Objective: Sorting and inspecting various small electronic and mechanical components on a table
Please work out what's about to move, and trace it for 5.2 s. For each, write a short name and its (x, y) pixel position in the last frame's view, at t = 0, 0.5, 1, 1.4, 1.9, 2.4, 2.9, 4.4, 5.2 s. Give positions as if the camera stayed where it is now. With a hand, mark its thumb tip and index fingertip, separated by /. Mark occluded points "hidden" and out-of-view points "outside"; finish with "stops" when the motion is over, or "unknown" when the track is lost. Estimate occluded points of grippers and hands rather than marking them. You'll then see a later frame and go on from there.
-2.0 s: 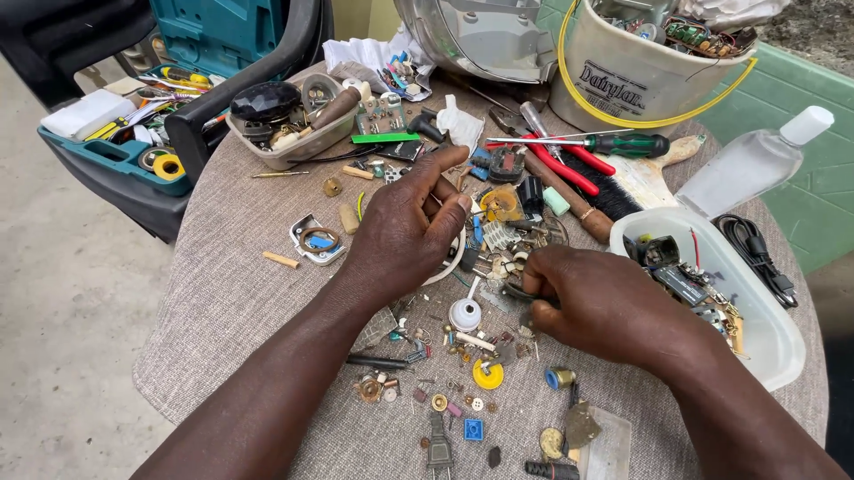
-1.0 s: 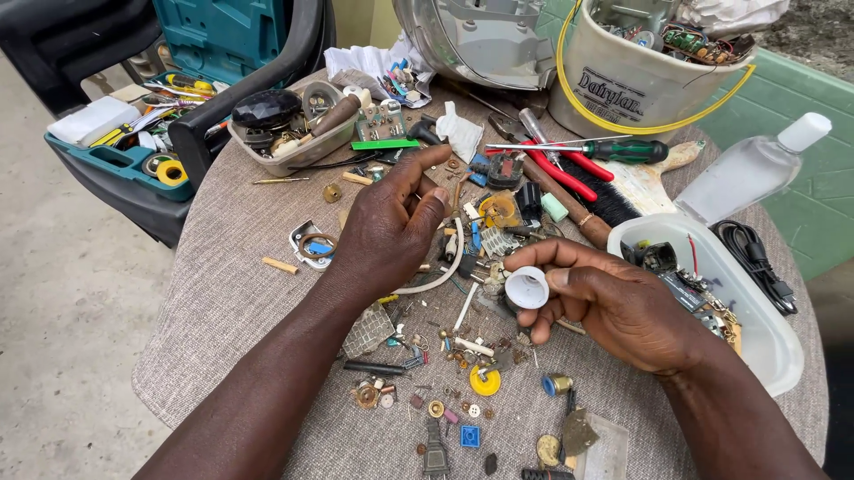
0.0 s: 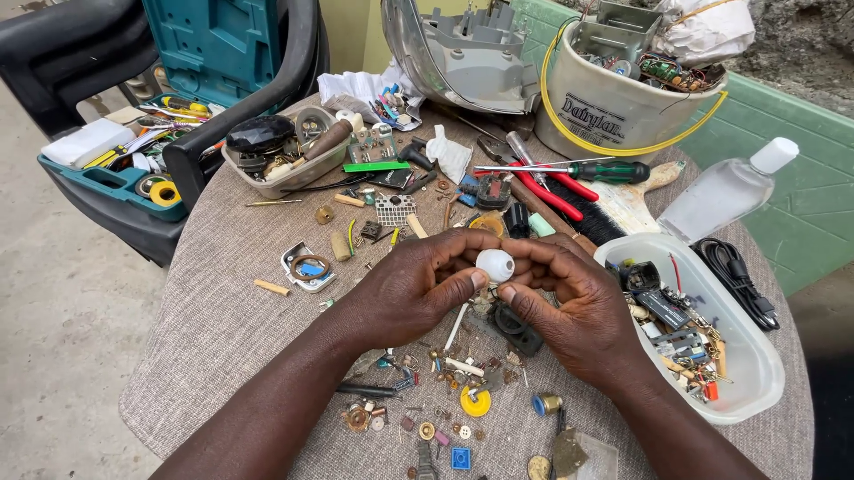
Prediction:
white plastic dome cap: (495, 265) (494, 271) (487, 360) stops
curved white cable piece: (442, 282) (446, 274) (451, 266) (433, 244) (426, 217) (438, 230) (444, 249) (443, 251) (432, 228)
black two-pin plug: hidden hidden (463, 287) (455, 311) (485, 294) (656, 448) outside stops
small clear plastic case: (596, 459) (596, 459) (596, 459) (596, 459) (596, 459) (596, 459) outside hidden outside
black ribbed cable sleeve: outside outside outside outside outside outside outside (622, 438) hidden
left hand: (484, 278)/(504, 248) (471, 261)/(494, 217) (440, 298)/(424, 275) (419, 272)/(412, 268) (412, 240)/(406, 244) (420, 244)/(413, 247) (418, 260)/(421, 258) (420, 261)/(424, 252) (419, 239)/(427, 220)
right hand: (501, 291)/(499, 247) (496, 297)/(503, 259) (474, 317)/(470, 277) (457, 335)/(465, 311) (484, 317)/(471, 261) outside/(652, 401) outside/(589, 448) (639, 425)/(621, 403) (547, 373)/(534, 353)

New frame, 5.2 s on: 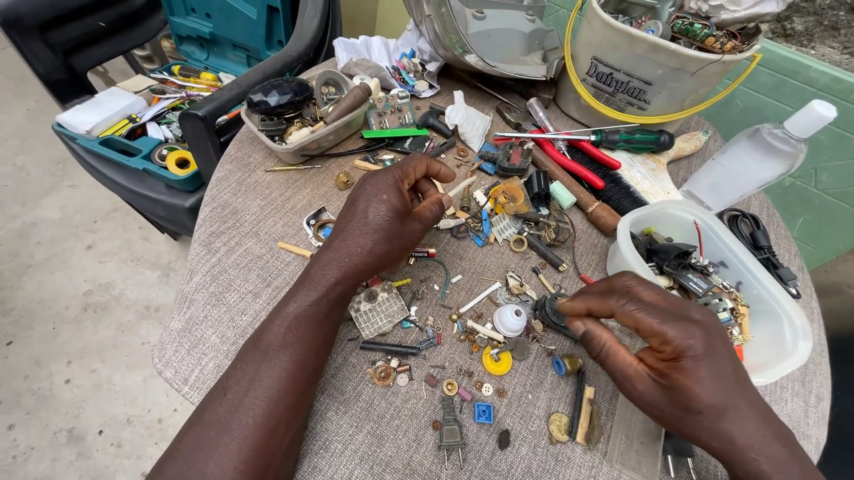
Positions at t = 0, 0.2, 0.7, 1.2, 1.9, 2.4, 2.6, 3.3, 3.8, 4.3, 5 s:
curved white cable piece: (459, 188) (449, 182) (431, 178) (424, 181) (430, 185) (439, 183) (422, 186) (428, 180) (407, 201) (367, 275) (367, 275)
left hand: (443, 201)/(452, 182) (444, 199)/(449, 180) (440, 192)/(443, 175) (438, 193)/(443, 174) (440, 192)/(444, 174) (438, 194)/(445, 172) (440, 193)/(443, 175) (435, 190)/(439, 172) (415, 195)/(432, 172) (415, 178)/(424, 162) (388, 154)/(403, 134)
right hand: (573, 330)/(560, 311) (482, 332)/(474, 321) (426, 354)/(421, 344) (465, 332)/(456, 319) (734, 264)/(735, 242) (463, 322)/(441, 315) (485, 320)/(469, 334) (479, 336)/(479, 345) (472, 293)/(447, 293) (396, 302)/(378, 306) (364, 272)/(380, 280)

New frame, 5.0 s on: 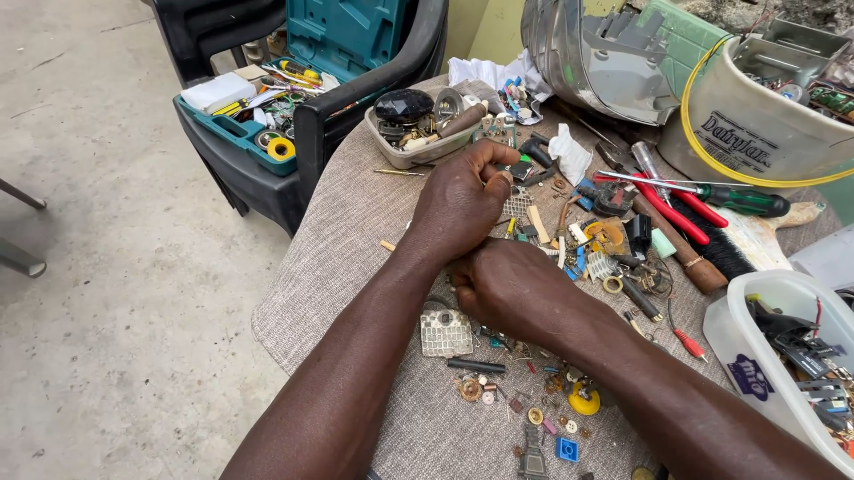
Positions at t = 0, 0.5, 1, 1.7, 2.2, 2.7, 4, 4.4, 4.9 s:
black and copper battery: hidden hidden hidden (504, 273) (512, 292) stops
left hand: (502, 178)/(519, 161) (491, 168)/(508, 149) (444, 131)/(456, 107) (460, 135)/(478, 113) (463, 137)/(479, 114) (463, 136)/(480, 115) (491, 229)/(513, 236) (497, 192)/(509, 184) (473, 174)/(484, 161)
right hand: (458, 286)/(470, 296) (508, 235)/(487, 255) (474, 279)/(469, 282) (528, 270)/(518, 265) (477, 246)/(478, 246) (561, 186)/(542, 195) (792, 322)/(790, 336) (532, 249)/(524, 234) (506, 244)/(502, 244)

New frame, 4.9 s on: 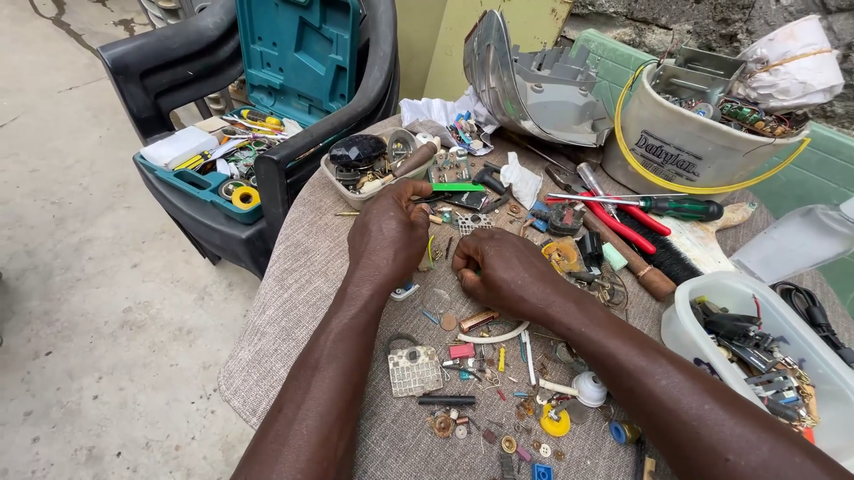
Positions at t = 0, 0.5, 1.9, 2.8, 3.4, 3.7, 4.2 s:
left hand: (423, 211)/(433, 197) (416, 203)/(428, 191) (388, 191)/(401, 173) (428, 216)/(431, 213) (438, 229)/(445, 228) (516, 241)/(532, 233) (433, 193)/(443, 177)
right hand: (464, 273)/(460, 273) (472, 225)/(454, 223) (465, 249)/(479, 246) (547, 227)/(543, 230) (554, 248)/(547, 255) (545, 184)/(501, 231) (691, 236)/(688, 275)

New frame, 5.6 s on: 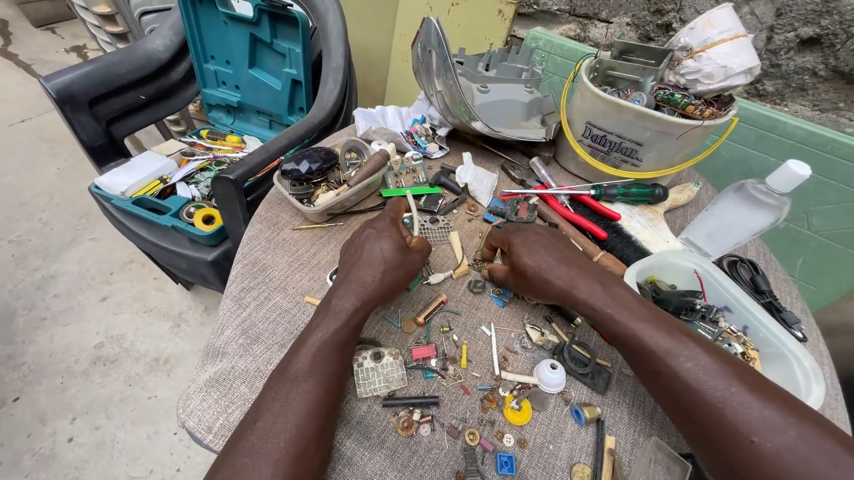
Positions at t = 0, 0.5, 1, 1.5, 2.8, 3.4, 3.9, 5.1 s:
curved white cable piece: (415, 220) (410, 232) (408, 235) (404, 234) (407, 278) (420, 298) (407, 236) (407, 236)
left hand: (412, 244)/(412, 212) (409, 239)/(399, 201) (408, 237)/(401, 202) (403, 236)/(398, 200) (408, 237)/(394, 184) (438, 257)/(432, 231) (442, 262)/(438, 239) (485, 282)/(494, 250)
right hand: (482, 270)/(492, 264) (478, 263)/(479, 260) (484, 268)/(482, 266) (479, 273)/(476, 269) (499, 244)/(498, 254) (603, 260)/(603, 270) (674, 298)/(669, 290) (587, 284)/(548, 234)

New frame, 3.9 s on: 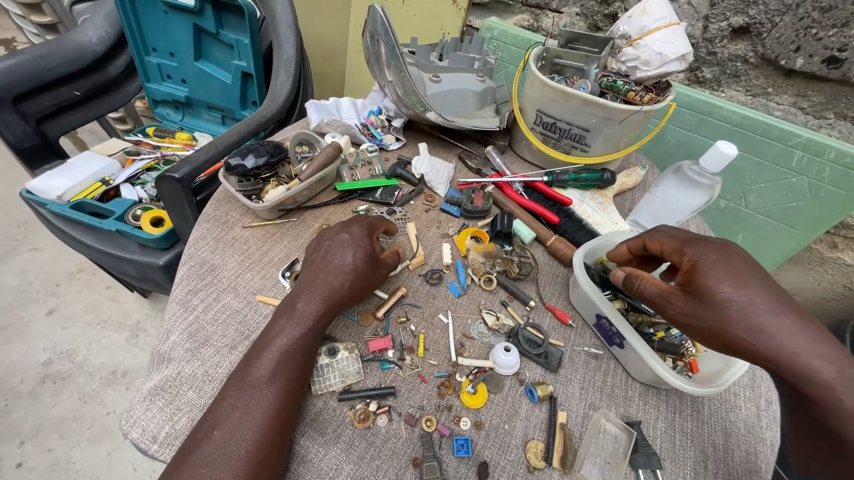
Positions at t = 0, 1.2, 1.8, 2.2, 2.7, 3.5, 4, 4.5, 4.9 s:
black rectangular plastic housing: (536, 348) (536, 348) (536, 348) (536, 348) (536, 348) (536, 348) (536, 348) (540, 342) (656, 289)
dirty grey plug: hidden (513, 252) (468, 272) (458, 269) (451, 274) outside outside stops
left hand: (399, 253)/(395, 231) (438, 270)/(446, 239) (439, 264)/(447, 258) (435, 242)/(427, 268) (433, 244)/(439, 288) (461, 267)/(463, 283) (456, 260)/(432, 286) (446, 252)/(443, 267) (440, 251)/(440, 262)
right hand: (618, 276)/(614, 269) (537, 268)/(500, 221) (496, 279)/(483, 255) (507, 266)/(490, 238) (460, 322)/(459, 256) outside (587, 415)/(579, 392) (565, 352)/(543, 306) (681, 303)/(666, 271)

